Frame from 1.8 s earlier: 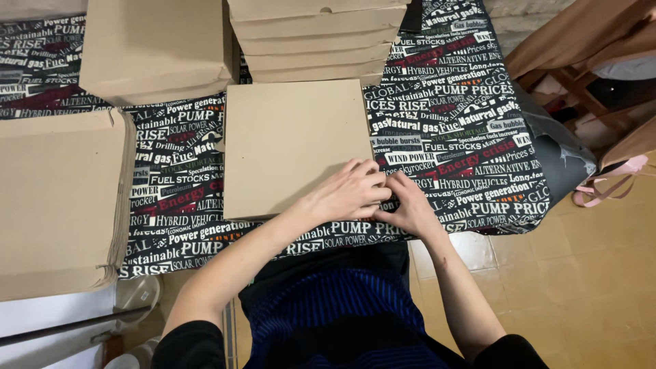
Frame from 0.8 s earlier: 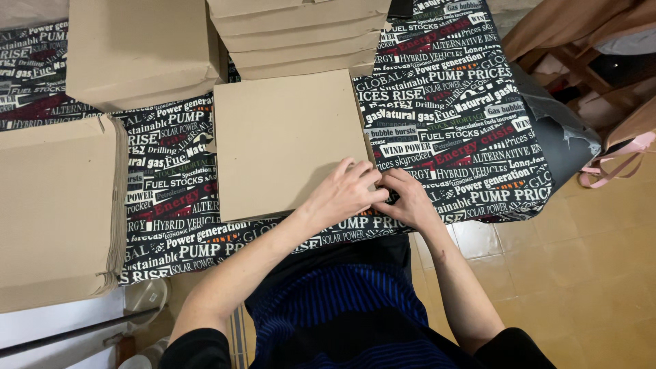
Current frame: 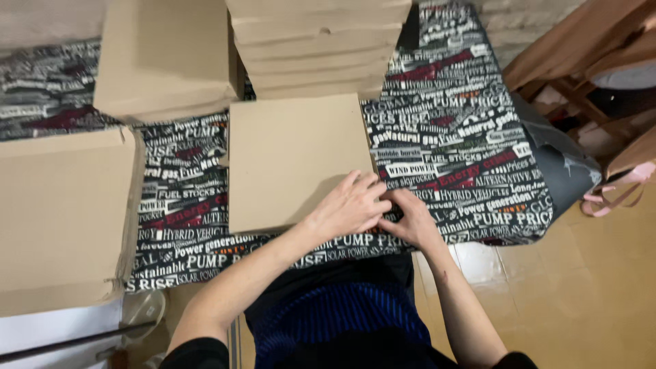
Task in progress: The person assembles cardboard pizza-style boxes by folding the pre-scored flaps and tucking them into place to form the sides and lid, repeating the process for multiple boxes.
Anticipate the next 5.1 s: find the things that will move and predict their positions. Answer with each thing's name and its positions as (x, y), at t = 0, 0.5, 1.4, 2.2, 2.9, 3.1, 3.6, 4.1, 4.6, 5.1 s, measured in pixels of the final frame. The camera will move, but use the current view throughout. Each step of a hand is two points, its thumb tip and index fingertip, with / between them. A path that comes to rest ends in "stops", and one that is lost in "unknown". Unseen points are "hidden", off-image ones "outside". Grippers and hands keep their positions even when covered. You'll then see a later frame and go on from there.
closed cardboard pizza box: (299, 161) (299, 157) (298, 158) (295, 162) (323, 168) (317, 181) (294, 188) (182, 218) (124, 100) (158, 48)
left hand: (379, 212)/(380, 204) (381, 211)/(382, 204) (371, 220)/(383, 189) (259, 217)/(229, 195) (248, 216)/(223, 192) (238, 211)/(212, 185) (227, 230)/(205, 194) (206, 257)/(213, 245) (140, 136)/(142, 146) (169, 81)/(178, 102)
right hand: (374, 220)/(378, 196) (374, 219)/(379, 200) (372, 225)/(378, 182) (358, 203)/(373, 173) (407, 187)/(411, 158) (414, 185)/(413, 160) (388, 199)/(390, 167) (287, 248)/(287, 218) (242, 170)/(240, 123) (255, 185)/(242, 154)

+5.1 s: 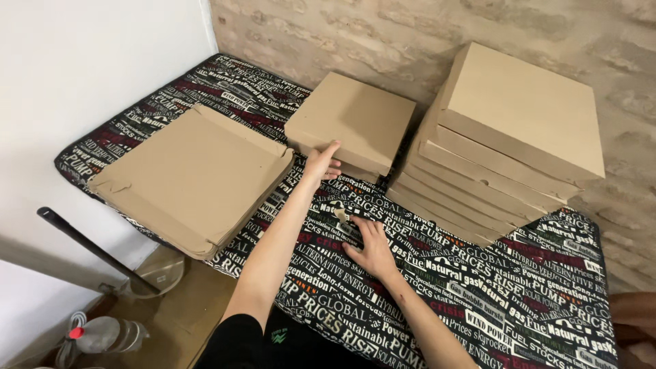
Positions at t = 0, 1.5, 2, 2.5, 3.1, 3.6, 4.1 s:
cardboard box base blank: (195, 174) (195, 174) (195, 174) (196, 170) (198, 171) (247, 191) (341, 247)
left hand: (341, 141)/(329, 154) (330, 141)/(327, 155) (250, 220)/(234, 209) (235, 211)/(235, 210) (225, 210)/(226, 208) (265, 240)/(271, 238) outside/(359, 323)
right hand: (342, 245)/(350, 216) (342, 245)/(343, 229) (345, 245)/(346, 229) (344, 245)/(345, 229) (345, 245)/(346, 230) (341, 251)/(345, 226) (398, 306)/(392, 303)

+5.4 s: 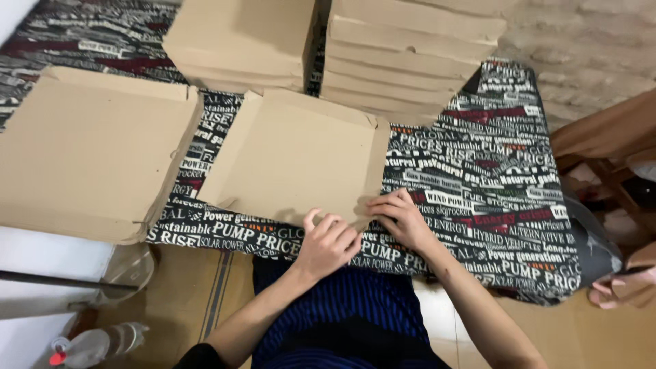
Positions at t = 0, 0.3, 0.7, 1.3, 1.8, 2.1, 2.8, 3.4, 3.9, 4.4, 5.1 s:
cardboard box base blank: (297, 161) (288, 159) (283, 153) (287, 159) (295, 179) (292, 181) (264, 180) (264, 168) (269, 159) (269, 159) (280, 176)
left hand: (359, 232)/(352, 239) (348, 228)/(339, 240) (346, 231)/(340, 225) (346, 240)/(345, 237) (290, 275)/(294, 269) (310, 260)/(328, 231) (356, 247)/(345, 236) (333, 233)/(327, 245) (337, 232)/(330, 240) (328, 231)/(332, 229) (320, 266)/(321, 263)
right hand: (375, 214)/(366, 211) (355, 210)/(354, 209) (349, 211)/(348, 209) (362, 207)/(351, 202) (404, 178)/(388, 167) (384, 191)/(371, 169) (340, 212)/(335, 208) (336, 213)/(333, 209) (333, 217)/(330, 216) (334, 216)/(331, 219) (372, 190)/(355, 190)

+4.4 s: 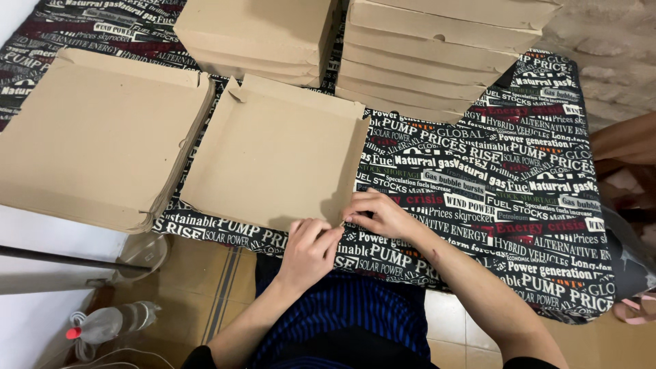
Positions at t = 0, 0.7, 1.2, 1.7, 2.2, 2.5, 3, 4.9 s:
cardboard box base blank: (277, 156) (289, 173) (294, 186) (282, 189) (284, 188) (281, 184) (282, 183) (390, 167)
notched cardboard box lid blank: (102, 137) (102, 137) (102, 137) (102, 137) (102, 137) (102, 137) (102, 137) (69, 150)
left hand: (337, 233)/(341, 231) (327, 269)/(328, 265) (311, 258)/(326, 245) (338, 259)/(334, 262) (350, 272)/(338, 260) (356, 267)/(338, 269) (356, 264)/(340, 267) (158, 186)/(155, 183)
right hand: (344, 218)/(341, 220) (386, 191)/(369, 190) (387, 192)/(371, 189) (365, 231)/(360, 224) (351, 238)/(356, 212) (354, 239)/(361, 211) (362, 210)/(360, 193) unknown

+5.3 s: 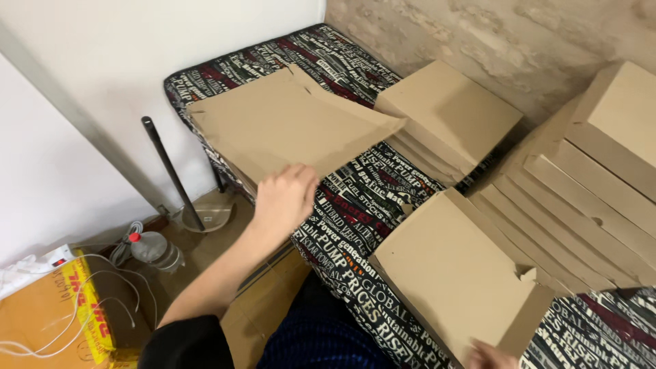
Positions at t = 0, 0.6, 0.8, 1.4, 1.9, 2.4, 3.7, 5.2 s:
notched cardboard box lid blank: (302, 135) (420, 222) (439, 223) (452, 220) (454, 223) (462, 222) (443, 256) (491, 234)
left hand: (307, 176)/(313, 183) (443, 309)/(429, 303) (445, 344)/(437, 308) (437, 309)/(424, 303) (446, 318)/(436, 294) (426, 315)/(430, 310) (359, 338)/(333, 335) (445, 353)/(427, 340)
right hand: (470, 358)/(471, 336) (449, 294)/(441, 288) (464, 287)/(457, 279) (443, 291)/(443, 286) (443, 299)/(440, 292) (438, 303)/(433, 301) (511, 294)/(507, 271) (458, 322)/(463, 317)

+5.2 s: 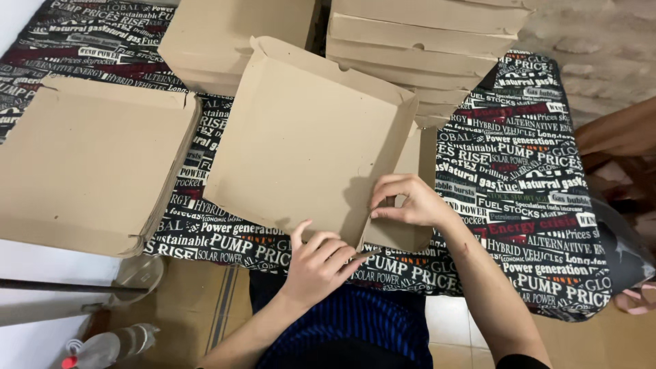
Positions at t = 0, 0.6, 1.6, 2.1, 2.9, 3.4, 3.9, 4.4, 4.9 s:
notched cardboard box lid blank: (310, 147) (305, 143) (300, 163) (266, 184) (305, 158) (292, 160) (287, 160) stops
left hand: (369, 255)/(351, 256) (356, 246)/(354, 239) (311, 279)/(317, 274) (315, 232)/(325, 235) (319, 247)/(335, 241) (363, 248)/(361, 254) (357, 239)/(351, 248) (357, 240)/(348, 246) (356, 238)/(347, 241)
right hand: (369, 219)/(370, 212) (365, 229)/(365, 223) (398, 169)/(404, 136) (359, 224)/(352, 220) (393, 196)/(378, 185) (377, 213)/(371, 200) (359, 216)/(361, 205) stops

